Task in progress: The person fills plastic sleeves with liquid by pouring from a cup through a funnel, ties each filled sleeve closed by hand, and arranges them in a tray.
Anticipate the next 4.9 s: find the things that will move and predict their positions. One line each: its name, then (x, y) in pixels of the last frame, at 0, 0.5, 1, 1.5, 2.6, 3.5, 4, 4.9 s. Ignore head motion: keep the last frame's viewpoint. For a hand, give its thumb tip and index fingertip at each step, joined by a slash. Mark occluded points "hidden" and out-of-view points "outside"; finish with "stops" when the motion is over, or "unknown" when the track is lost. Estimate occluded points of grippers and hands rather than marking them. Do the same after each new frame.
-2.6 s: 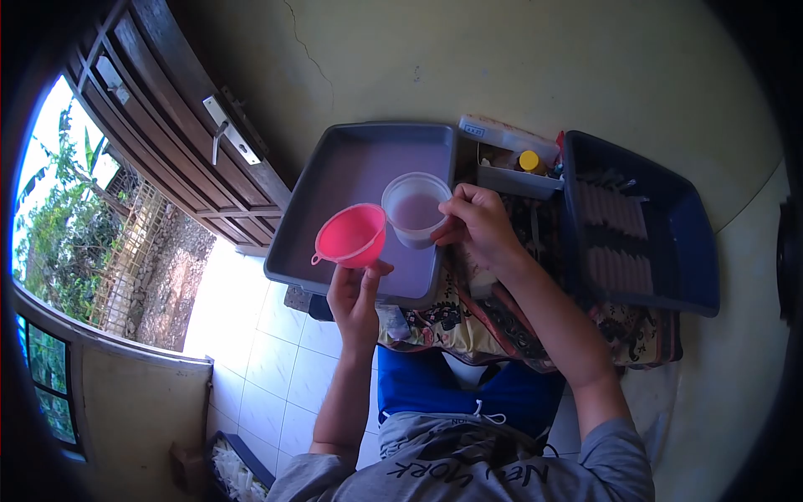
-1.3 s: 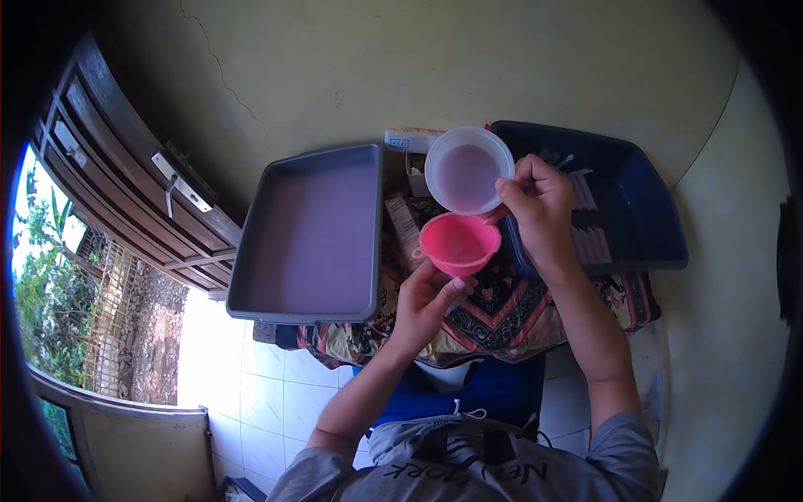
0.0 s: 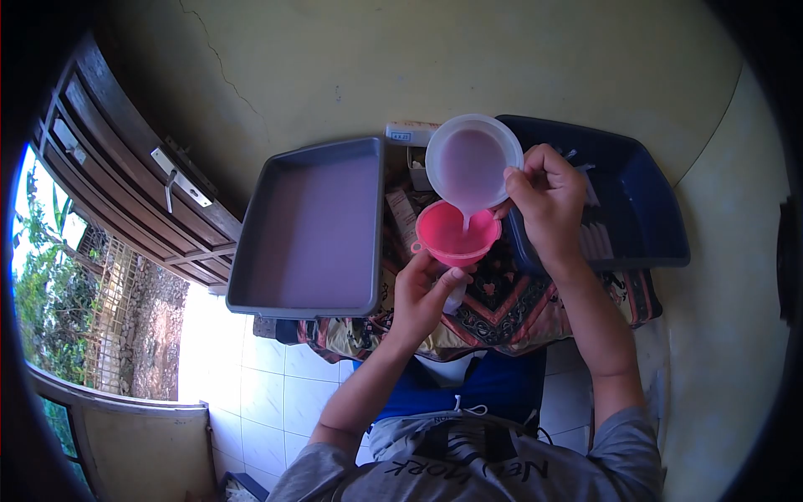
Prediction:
pink plastic funnel: (457, 233) (455, 234) (455, 234) (423, 225) (409, 228) (453, 208) (450, 221) (450, 221)
translucent plastic cup: (474, 162) (469, 163) (471, 163) (473, 168) (455, 225) (450, 230) stops
clear plastic sleeve: (454, 294) (453, 294) (452, 294) (436, 293) (429, 288) (435, 287) (439, 287) (470, 287)
left hand: (461, 269)/(458, 248) (459, 268)/(455, 244) (460, 269)/(456, 247) (438, 259)/(436, 246) (423, 258)/(423, 247) (434, 261)/(434, 260) (445, 263)/(443, 253) (461, 275)/(471, 277)
right hand: (505, 168)/(520, 183) (501, 170)/(517, 184) (504, 169)/(518, 184) (501, 174)/(504, 187) (470, 240)/(475, 252) (457, 228)/(463, 217) (448, 273)/(445, 256) (463, 232)/(470, 236)

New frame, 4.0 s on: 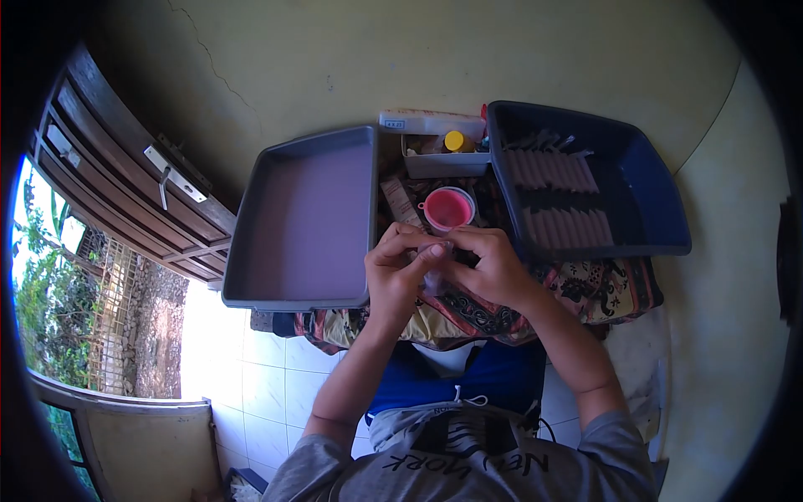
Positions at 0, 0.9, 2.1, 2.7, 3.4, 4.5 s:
clear plastic sleeve: (434, 276) (467, 275) (471, 275) (469, 274) (461, 254) (470, 268)
left hand: (440, 251)/(437, 241) (457, 264)/(468, 265) (468, 273)/(473, 266) (466, 274)/(472, 267) (454, 247)/(451, 237) (476, 281)/(451, 256)
right hand: (443, 261)/(440, 243) (458, 219)/(466, 224) unknown

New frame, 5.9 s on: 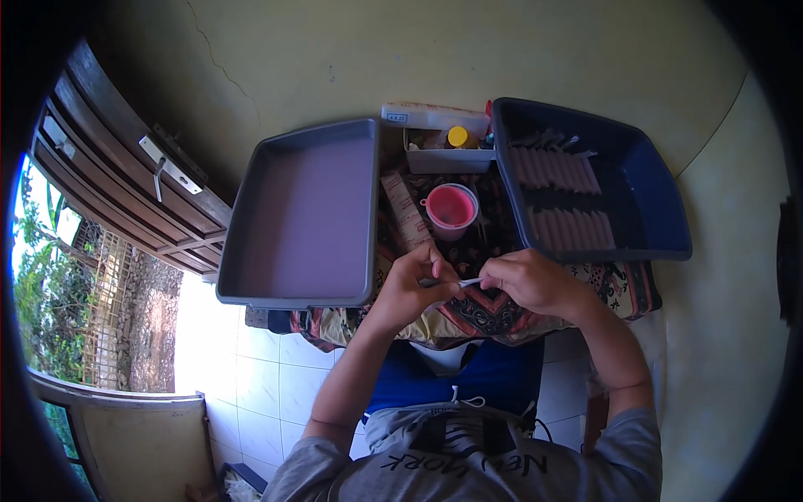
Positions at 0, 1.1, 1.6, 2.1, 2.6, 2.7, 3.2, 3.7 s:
left hand: (456, 287)/(438, 273) (464, 284)/(445, 268) (463, 287)/(449, 277) (459, 291)/(455, 280) (463, 292)/(454, 278) (464, 289)/(454, 274) (465, 303)/(461, 283) (468, 294)/(456, 270)
right hand: (488, 282)/(488, 279) (495, 249)/(497, 270) (482, 263)/(474, 273) (469, 288)/(474, 279) (466, 280)/(468, 278) (466, 279)/(468, 280) (474, 303)/(481, 302) (476, 291)/(482, 290)

